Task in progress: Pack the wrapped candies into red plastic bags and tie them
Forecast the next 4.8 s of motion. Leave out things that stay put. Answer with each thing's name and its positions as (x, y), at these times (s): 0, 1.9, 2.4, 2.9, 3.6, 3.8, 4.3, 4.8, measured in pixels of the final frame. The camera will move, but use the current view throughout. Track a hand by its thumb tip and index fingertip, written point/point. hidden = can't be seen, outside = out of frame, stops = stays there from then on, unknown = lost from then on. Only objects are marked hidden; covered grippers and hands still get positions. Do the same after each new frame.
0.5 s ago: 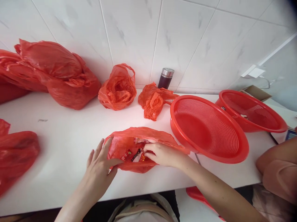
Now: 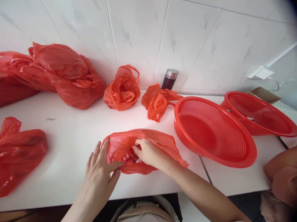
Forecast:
red plastic bag with candies: (138, 151) (139, 151) (124, 146) (120, 142) (119, 138) (120, 131) (127, 127) (129, 146)
handful of wrapped candies: (130, 156) (142, 147) hidden hidden hidden hidden hidden hidden
left hand: (117, 165)/(123, 164) (111, 151)/(108, 145) unknown
right hand: (137, 147)/(135, 153) (182, 149)/(181, 135) (203, 90)/(201, 74) (188, 97)/(183, 82) (135, 87)/(123, 72) (138, 96)/(138, 91) (138, 94)/(130, 91) (132, 118)/(139, 122)

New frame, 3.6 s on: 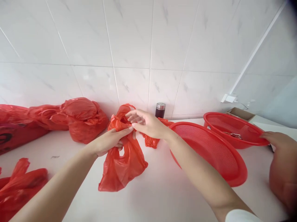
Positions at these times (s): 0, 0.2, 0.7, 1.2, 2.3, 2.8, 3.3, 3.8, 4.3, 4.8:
red plastic bag with candies: (123, 162) (124, 157) (128, 154) (130, 172) (131, 162) (132, 162) (134, 163) (135, 164) (134, 169) (134, 166)
left hand: (135, 126)/(133, 137) (130, 126)/(132, 137) (125, 144)/(130, 142) (124, 154)/(132, 147) (117, 157)/(122, 155) (119, 157)/(121, 154) (133, 150)/(129, 153) (131, 150)/(131, 150) (122, 161)/(125, 160) (124, 155)/(121, 148)
right hand: (133, 126)/(126, 118) (135, 130)/(135, 127) (135, 128)/(130, 126) (132, 146)/(137, 149) (140, 143)/(141, 145) (133, 147)/(139, 147) (134, 153)/(138, 151) (135, 153)/(138, 149) (147, 141)/(145, 141) (145, 139)/(144, 138)

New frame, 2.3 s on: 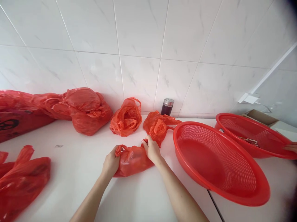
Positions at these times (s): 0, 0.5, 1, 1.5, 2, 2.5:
red plastic bag with candies: (133, 160) (134, 160) (136, 161) (137, 162) (135, 168) (136, 165)
left hand: (118, 153)/(124, 152) (121, 153)/(123, 150) (135, 148)/(132, 150) (134, 147)/(133, 147) (124, 160)/(127, 157) (125, 155)/(122, 145)
right hand: (143, 141)/(144, 143) (136, 145)/(142, 144) (137, 151)/(140, 149) (138, 150)/(141, 147) (151, 139)/(149, 139) (150, 137)/(148, 136)

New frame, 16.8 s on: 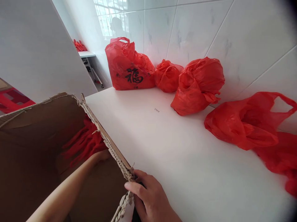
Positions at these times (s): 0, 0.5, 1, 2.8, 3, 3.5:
right hand: (139, 196)/(126, 184) (165, 196)/(153, 182) outside unknown

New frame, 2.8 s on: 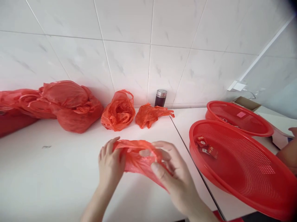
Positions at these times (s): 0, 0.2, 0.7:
empty red plastic bag: (139, 159) (145, 158) (143, 159)
left hand: (121, 154)/(125, 150) (114, 166)/(123, 158) (124, 164)/(121, 178)
right hand: (159, 161)/(159, 144) (174, 141)/(176, 129) (149, 160)/(141, 159)

